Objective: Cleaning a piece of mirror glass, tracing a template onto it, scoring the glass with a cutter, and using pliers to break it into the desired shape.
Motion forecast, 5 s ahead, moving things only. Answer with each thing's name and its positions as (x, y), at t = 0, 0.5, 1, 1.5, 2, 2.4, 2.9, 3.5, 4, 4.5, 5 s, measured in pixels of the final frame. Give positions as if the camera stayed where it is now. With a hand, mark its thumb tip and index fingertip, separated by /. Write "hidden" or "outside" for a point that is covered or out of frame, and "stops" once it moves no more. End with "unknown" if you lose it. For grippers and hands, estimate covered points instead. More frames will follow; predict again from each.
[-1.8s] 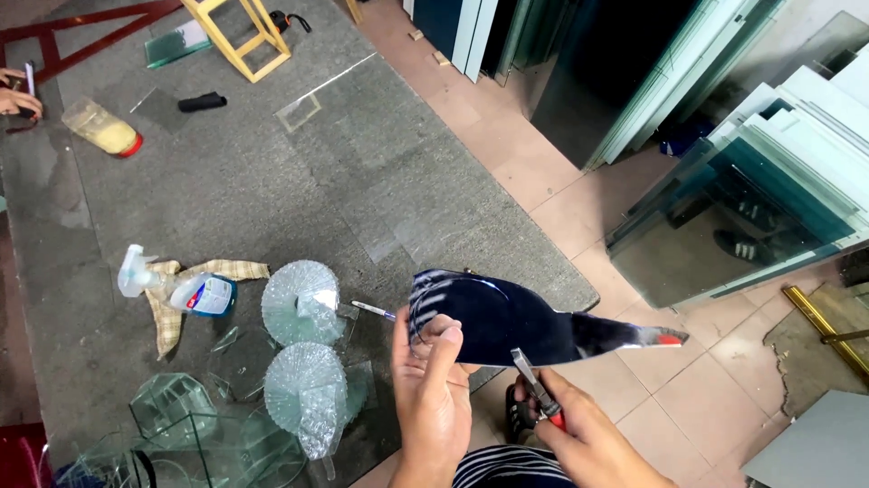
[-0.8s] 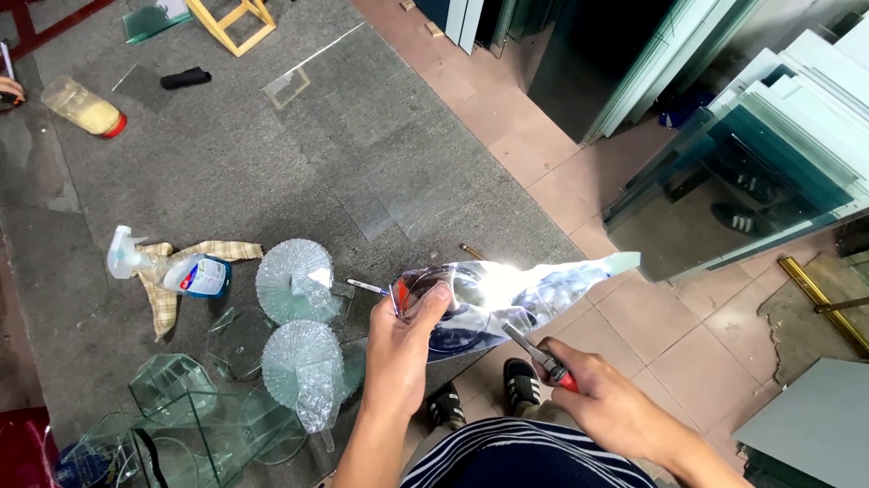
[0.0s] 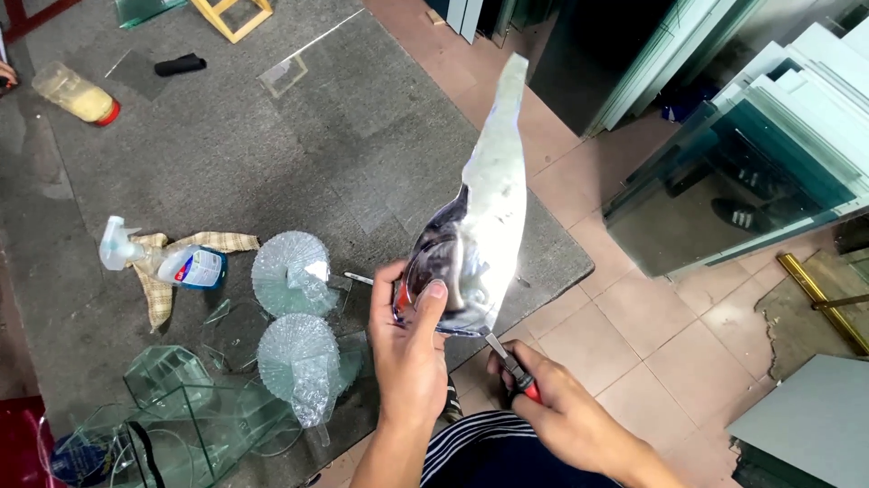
tapered piece of mirror glass: (478, 228) (484, 221) (476, 219) (468, 221) (477, 220) (492, 251) (505, 275) (500, 289) (501, 297) (500, 294) (494, 299)
red and black pliers: (515, 367) (510, 366) (506, 362) (504, 359) (503, 362) (531, 354) (544, 349) (549, 341) (545, 346) (544, 343) (533, 352)
left hand: (438, 289)/(414, 269) (441, 294)/(418, 276) (435, 292)/(411, 270) (433, 289)/(409, 269) (431, 293)/(413, 274) (435, 302)/(416, 279) (440, 308)/(430, 281) (436, 308)/(434, 284) (432, 314)/(433, 292) (431, 309)/(433, 288) (442, 307)/(446, 301)
right hand: (520, 399)/(492, 380) (513, 394)/(507, 389) (513, 390)/(510, 387) (511, 391)/(500, 379) (511, 388)/(510, 386) (530, 382)/(516, 366) (554, 372)/(547, 368) (559, 371)/(516, 327) (549, 364)/(545, 365) (553, 362)/(555, 365) (541, 375)/(541, 370)

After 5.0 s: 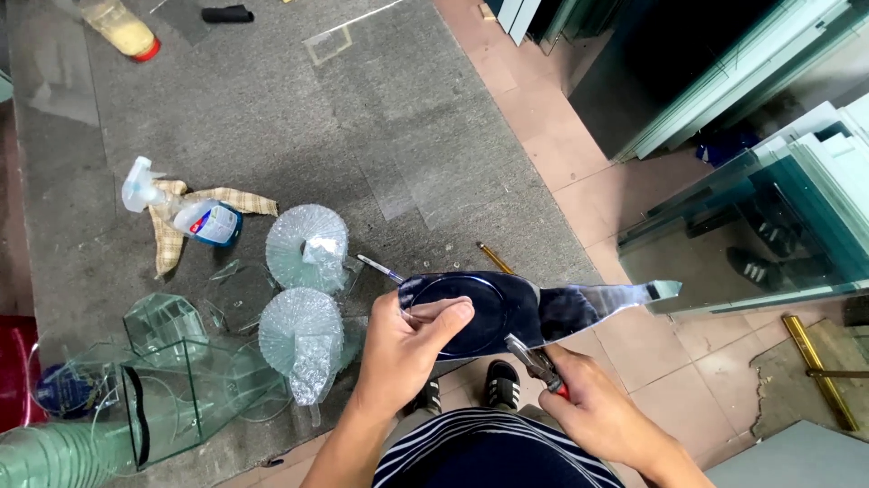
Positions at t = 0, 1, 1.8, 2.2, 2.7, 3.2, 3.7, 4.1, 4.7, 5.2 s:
tapered piece of mirror glass: (523, 310) (473, 278) (436, 317) (454, 309) (447, 309) (446, 309) (444, 311) (442, 310) (456, 329) (464, 338)
red and black pliers: (542, 369) (565, 331) (547, 258) stops
yellow-handled glass cutter: (498, 262) (498, 262) (503, 245) (499, 269) (436, 279) (399, 281) (388, 299) (371, 297) (420, 318) (431, 310)
left hand: (469, 309)/(471, 303) (440, 282)/(439, 283) (415, 322)/(407, 321) (432, 323)/(415, 320) (432, 351)/(398, 316) (433, 353)/(404, 314) (430, 351)/(403, 315) (432, 346)/(403, 314) (434, 367)/(417, 325) (460, 390)/(457, 385)
right hand: (548, 394)/(549, 389) (560, 339)/(560, 319) (521, 277)/(535, 278) (527, 308)/(533, 305) (493, 318)/(491, 313) (469, 312)/(474, 314) (460, 331)/(463, 329) (453, 330)/(460, 334) (494, 361)/(489, 373) (468, 355)/(467, 367)

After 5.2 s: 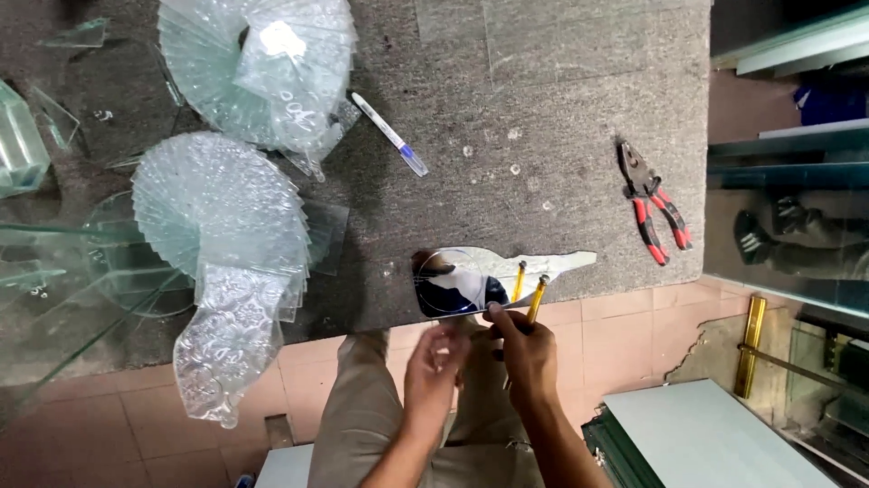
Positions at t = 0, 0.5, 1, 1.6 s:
tapered piece of mirror glass: (492, 279) (493, 279) (489, 295) (502, 297)
yellow-handled glass cutter: (534, 309) (543, 322) (541, 324) (550, 335)
left hand: (463, 346)/(458, 335) (466, 325)/(456, 255) (479, 382)/(445, 378) (487, 328)/(483, 365)
right hand: (492, 308)/(483, 319) (516, 315)/(496, 334) (502, 317)/(508, 353) (508, 321)/(517, 374)

